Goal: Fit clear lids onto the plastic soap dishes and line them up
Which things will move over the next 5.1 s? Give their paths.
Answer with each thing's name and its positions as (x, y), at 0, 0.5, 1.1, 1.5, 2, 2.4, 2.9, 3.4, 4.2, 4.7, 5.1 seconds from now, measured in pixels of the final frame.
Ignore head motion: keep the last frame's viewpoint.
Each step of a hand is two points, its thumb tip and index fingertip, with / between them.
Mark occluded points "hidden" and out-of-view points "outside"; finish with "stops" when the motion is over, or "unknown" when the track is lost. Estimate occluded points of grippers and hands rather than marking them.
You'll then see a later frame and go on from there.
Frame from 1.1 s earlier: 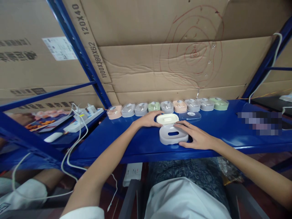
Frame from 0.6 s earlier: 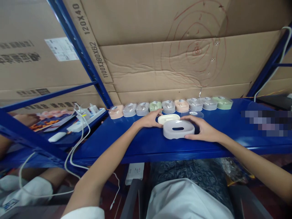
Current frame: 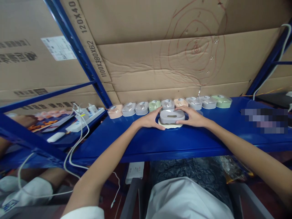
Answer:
lavender slotted soap dish: (172, 116) (171, 118) (170, 119) (170, 119) (170, 119) (170, 119) (170, 118) (170, 119) (171, 121) stops
clear plastic lid with sticker: (197, 113) (197, 113) (197, 113) (197, 113) (197, 113) (197, 113) (197, 113) (197, 113) (197, 113) (197, 113) (191, 111)
left hand: (165, 130)/(165, 106) (167, 127)/(169, 111) (167, 129)/(169, 112) (167, 130)/(169, 113) (166, 129)/(167, 114) (167, 129)/(167, 113) (166, 127)/(168, 112) (167, 129)/(168, 114) (167, 131)/(171, 114) (170, 133)/(172, 115) (170, 131)/(170, 114)
right hand: (176, 123)/(173, 111) (175, 126)/(171, 114) (175, 127)/(170, 114) (175, 128)/(169, 115) (174, 127)/(169, 114) (174, 127)/(168, 114) (174, 126)/(168, 113) (174, 127)/(168, 114) (175, 129)/(170, 116) (176, 131)/(170, 119) (186, 117)/(184, 106)

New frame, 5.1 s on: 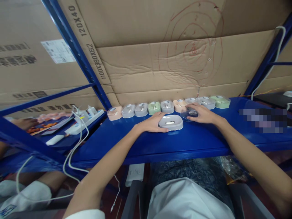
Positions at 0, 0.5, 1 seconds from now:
clear plastic lid with sticker: (190, 113) (189, 115) (177, 118)
right hand: (186, 118)/(183, 107) (189, 121)/(186, 111) (178, 124)/(174, 112)

